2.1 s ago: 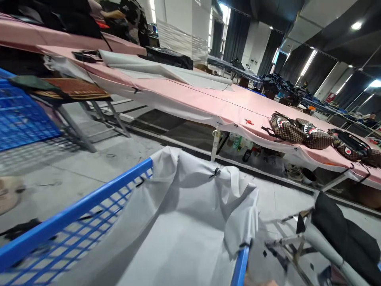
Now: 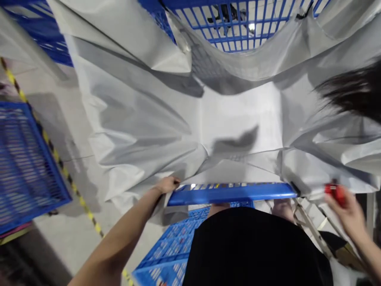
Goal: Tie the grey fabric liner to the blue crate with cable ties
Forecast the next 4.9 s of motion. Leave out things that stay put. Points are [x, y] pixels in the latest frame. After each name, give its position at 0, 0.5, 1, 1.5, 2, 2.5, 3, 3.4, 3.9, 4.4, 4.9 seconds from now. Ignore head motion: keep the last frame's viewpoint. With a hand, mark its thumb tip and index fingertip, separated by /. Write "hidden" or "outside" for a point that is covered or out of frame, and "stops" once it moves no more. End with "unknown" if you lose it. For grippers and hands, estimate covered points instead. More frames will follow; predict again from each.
red thread snips: [335, 191] [173, 193] [174, 194] [173, 184] [161, 190] [175, 186] [173, 182] [144, 207] [138, 205] [143, 203] [152, 199]
grey fabric liner: [223, 115] [193, 121] [195, 123] [199, 120] [194, 121] [195, 124] [195, 123] [190, 124] stops
black tie strap: hidden [161, 221] [170, 221] [163, 218] [157, 215] [154, 218] [158, 208] [158, 206] [155, 202] stops
left hand: [178, 186]/[180, 187] [173, 193]/[175, 194] [183, 193]/[185, 194] [183, 196]/[183, 198] [186, 191]/[185, 195] [191, 193]/[187, 188] [184, 189]/[184, 188] [185, 185]/[186, 184] [181, 181]/[182, 181] [181, 181]/[181, 178] [181, 180]/[179, 176]
right hand: [295, 192]/[294, 186] [195, 194]/[191, 193] [193, 194]/[188, 195] [191, 185]/[191, 183] [190, 187]/[190, 186] [193, 189]/[194, 183] [188, 183]/[195, 175] [185, 198]/[190, 198] [184, 185]/[183, 196] [184, 181]/[183, 191] [183, 181]/[182, 189]

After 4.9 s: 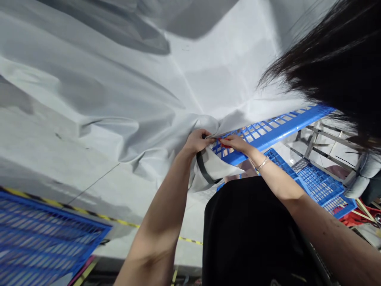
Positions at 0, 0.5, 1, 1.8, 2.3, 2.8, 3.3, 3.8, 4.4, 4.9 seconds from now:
red thread snips: [223, 143] [223, 145] [224, 144] [227, 144] [228, 140] [228, 138] stops
black tie strap: [202, 167] [203, 168] [205, 169] [206, 169] [203, 169] [218, 161] [218, 172] [215, 173] [212, 173] [215, 169]
left hand: [215, 141]/[211, 139] [214, 143]/[210, 140] [216, 145]/[212, 143] [213, 145]/[211, 143] [214, 144]/[213, 142] [219, 148]/[217, 144] [221, 148]/[220, 147] [215, 148]/[217, 148] [214, 148]/[216, 148] [216, 146]/[217, 147]

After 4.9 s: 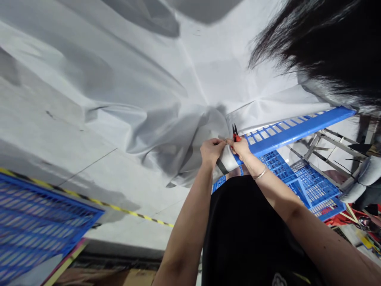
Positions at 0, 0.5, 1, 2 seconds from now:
black tie strap: [221, 165] [226, 164] [218, 157] [227, 156]
left hand: [224, 142]/[224, 143] [226, 142]/[227, 143] [214, 141]/[214, 134] [217, 142]/[216, 131]

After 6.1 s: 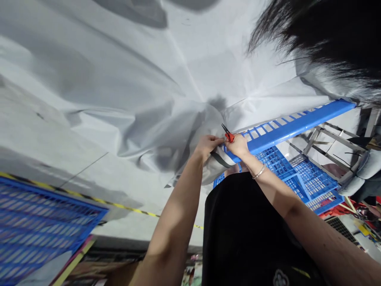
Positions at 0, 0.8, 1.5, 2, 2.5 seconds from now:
red thread snips: [228, 134] [235, 132] [231, 134] [238, 132] [241, 133]
right hand: [226, 140]/[227, 143] [229, 140]/[227, 141] [228, 139]/[228, 143] [227, 137]/[227, 138] [230, 136]/[230, 136]

